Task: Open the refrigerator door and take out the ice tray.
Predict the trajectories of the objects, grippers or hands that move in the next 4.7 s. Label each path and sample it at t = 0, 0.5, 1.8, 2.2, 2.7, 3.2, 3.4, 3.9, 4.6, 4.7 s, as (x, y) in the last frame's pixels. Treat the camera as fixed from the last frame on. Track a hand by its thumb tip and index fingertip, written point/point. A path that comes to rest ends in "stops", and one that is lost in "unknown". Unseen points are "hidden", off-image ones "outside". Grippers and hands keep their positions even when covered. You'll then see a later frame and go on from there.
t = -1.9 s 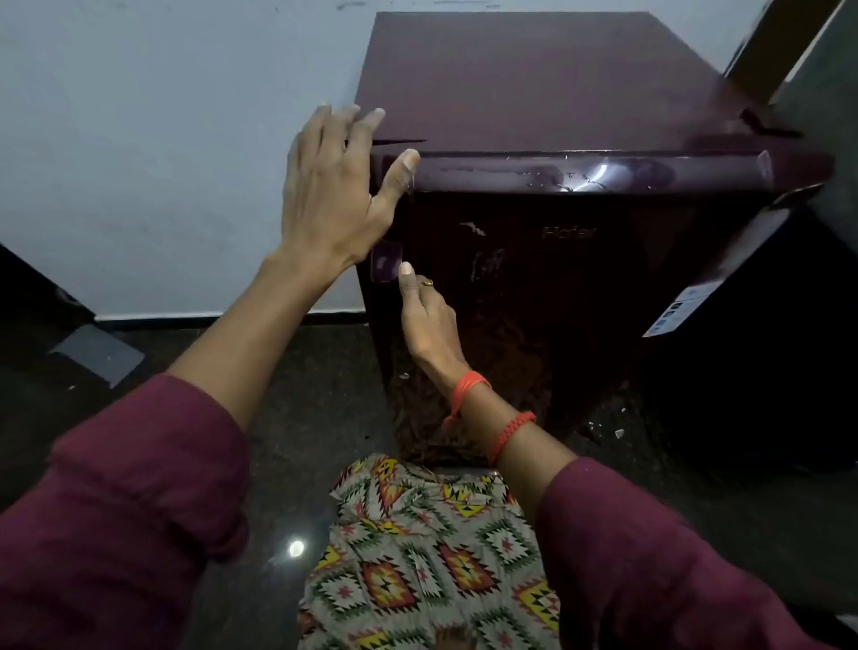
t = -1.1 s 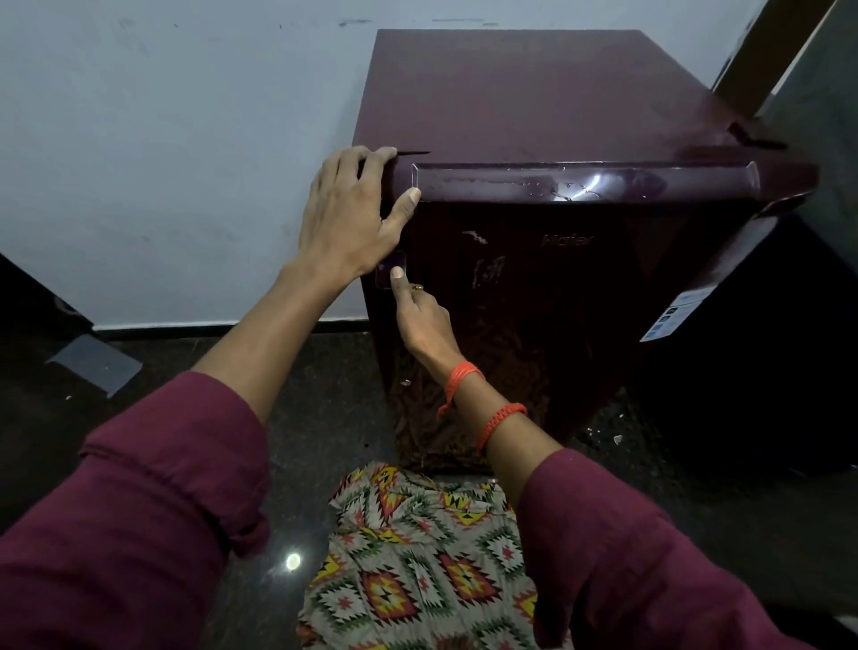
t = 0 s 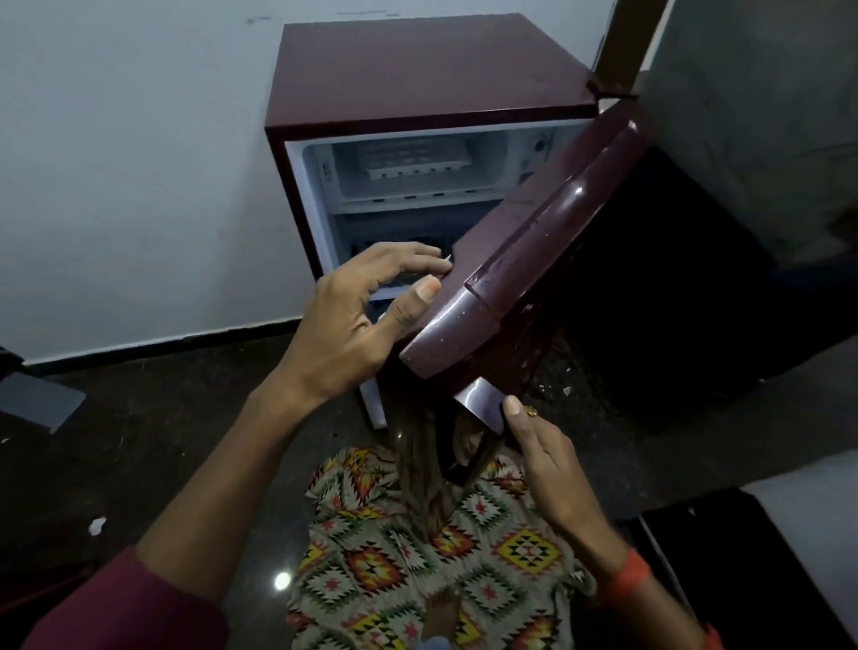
maroon refrigerator door: (499, 308) (562, 343) (642, 353) (639, 335) (637, 327) (591, 376) stops
left hand: (429, 281)/(442, 266) (661, 320)/(646, 315) outside outside outside outside (744, 305)/(733, 253) (501, 245)/(487, 216) (387, 169)/(371, 154) (378, 164)/(361, 150)
right hand: (508, 396)/(509, 456) (740, 455)/(653, 446) outside outside outside outside (845, 376)/(857, 351) (579, 288)/(583, 270) (483, 169)/(481, 162) (479, 162)/(475, 164)

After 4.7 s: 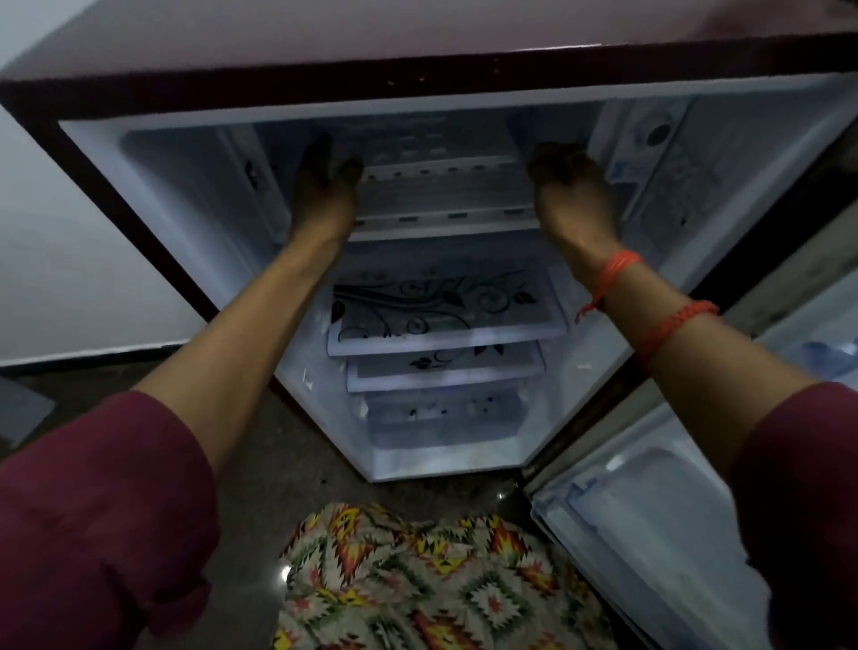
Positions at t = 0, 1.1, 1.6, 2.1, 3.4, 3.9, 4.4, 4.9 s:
white ice cube tray: (432, 145) hidden hidden (429, 186) (530, 451) (677, 611) outside hidden

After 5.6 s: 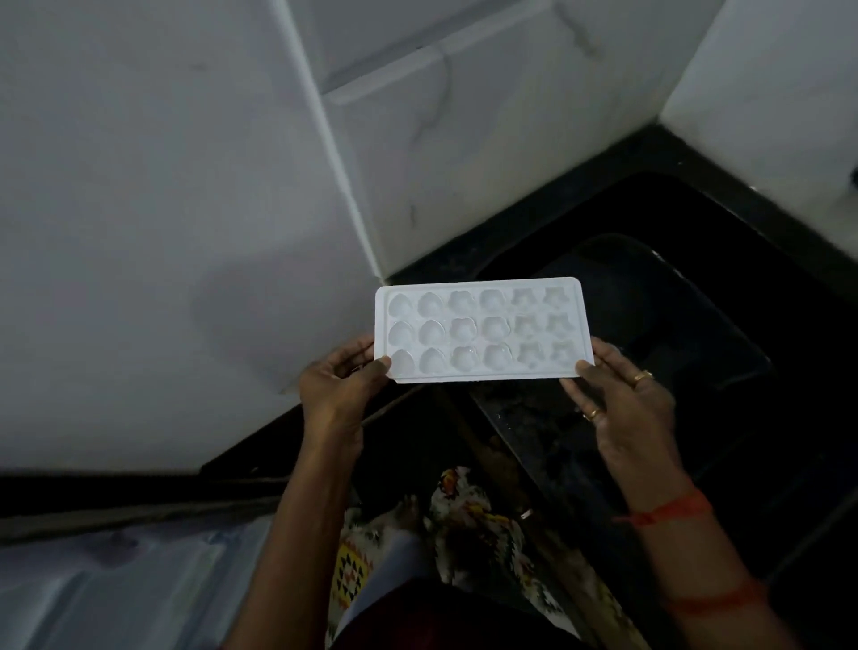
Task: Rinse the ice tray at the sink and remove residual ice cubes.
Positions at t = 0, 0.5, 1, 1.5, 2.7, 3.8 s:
white ice cube tray: (483, 330) (597, 318) (641, 318) (665, 323) (713, 324) (716, 271)
left hand: (388, 362)/(374, 342) (502, 306)/(503, 281) (560, 272)/(564, 261) (600, 250)/(600, 259) (652, 236)/(635, 264) (651, 200)/(655, 223)
right hand: (577, 364)/(583, 344) (680, 387)/(692, 378) (724, 395)/(732, 386) (773, 385)/(757, 384) outside/(804, 393) outside

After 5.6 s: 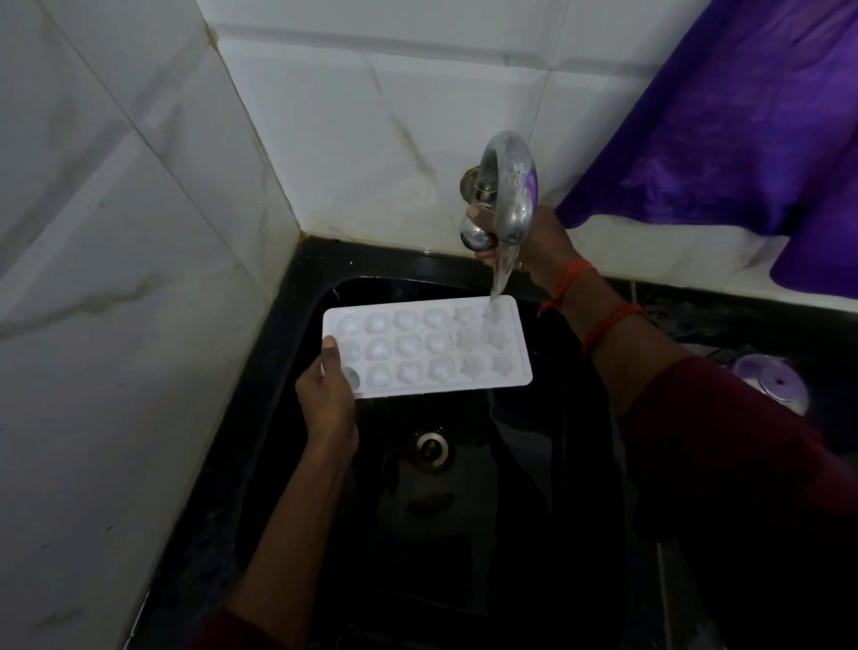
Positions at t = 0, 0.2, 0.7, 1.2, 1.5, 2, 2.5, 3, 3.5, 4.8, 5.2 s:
white ice cube tray: (428, 346) (446, 351) (495, 362) (524, 370) (524, 379) (454, 367) (412, 363) (412, 364) (436, 348) (423, 371) (417, 416)
left hand: (331, 336)/(355, 343) (354, 339)/(374, 345) (407, 340)/(428, 353) (438, 346)/(456, 369) (437, 353)/(452, 372) (363, 357)/(385, 371) (319, 363)/(342, 371) (320, 361)/(342, 368) (347, 344)/(368, 352) (329, 367)/(353, 377) (323, 405)/(345, 413)

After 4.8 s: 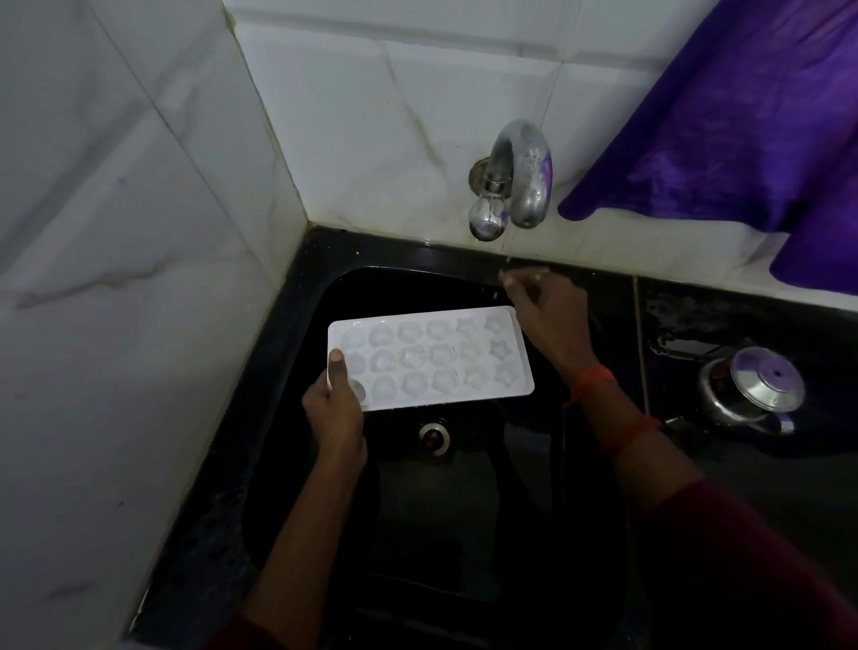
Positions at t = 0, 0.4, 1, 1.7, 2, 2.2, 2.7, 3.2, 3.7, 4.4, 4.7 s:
white ice cube tray: (430, 358) (424, 402) (433, 427) (438, 432) (439, 433) (441, 434) (442, 433) (440, 430) stops
left hand: (337, 352)/(361, 363) (331, 389)/(352, 397) (336, 406)/(350, 408) (339, 411)/(355, 413) (340, 413)/(358, 418) (342, 413)/(358, 417) (340, 412)/(357, 415) (339, 408)/(356, 409) stops
right hand: (511, 281)/(503, 284) (506, 393)/(500, 373) (505, 426)/(505, 397) (509, 427)/(512, 394) (513, 433)/(517, 401) (514, 434)/(518, 402) (521, 434)/(524, 403) (517, 434)/(522, 404) (515, 432)/(522, 400) stops

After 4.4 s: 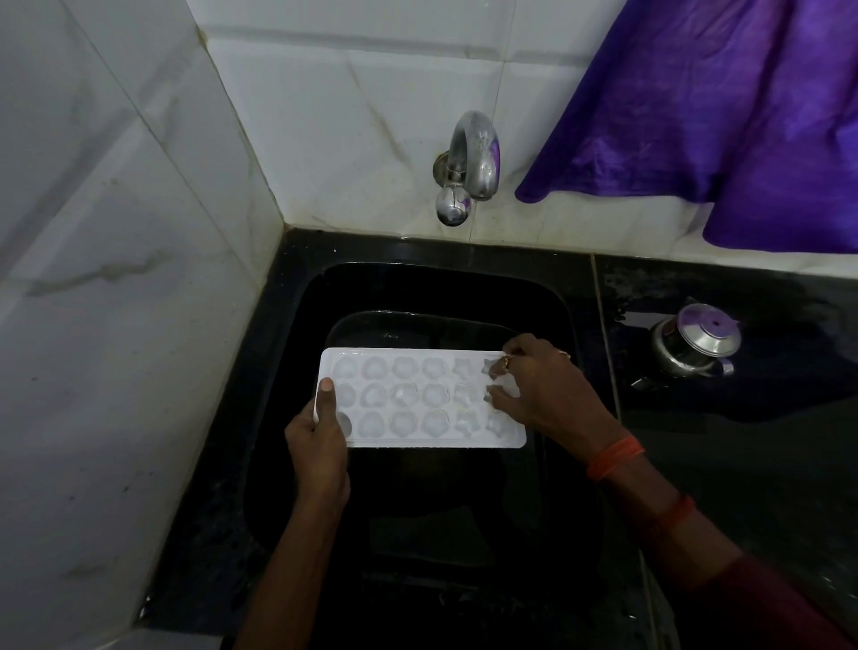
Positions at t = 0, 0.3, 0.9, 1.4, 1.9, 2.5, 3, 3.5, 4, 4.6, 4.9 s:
left hand: (327, 380)/(348, 387) (327, 381)/(346, 389) (325, 379)/(346, 390) (330, 381)/(349, 387) (331, 383)/(349, 389) (336, 383)/(355, 392) (336, 388)/(352, 393) (335, 386)/(351, 390) (333, 387)/(354, 396) (331, 388)/(353, 398) (333, 389)/(353, 405)
right hand: (485, 390)/(492, 366) (487, 392)/(492, 369) (489, 384)/(490, 365) (491, 389)/(490, 357) (496, 393)/(494, 362) (482, 452)/(502, 404) (482, 460)/(506, 410) (479, 459)/(507, 411) (470, 464)/(500, 412) (470, 465)/(503, 415) (469, 465)/(504, 418)

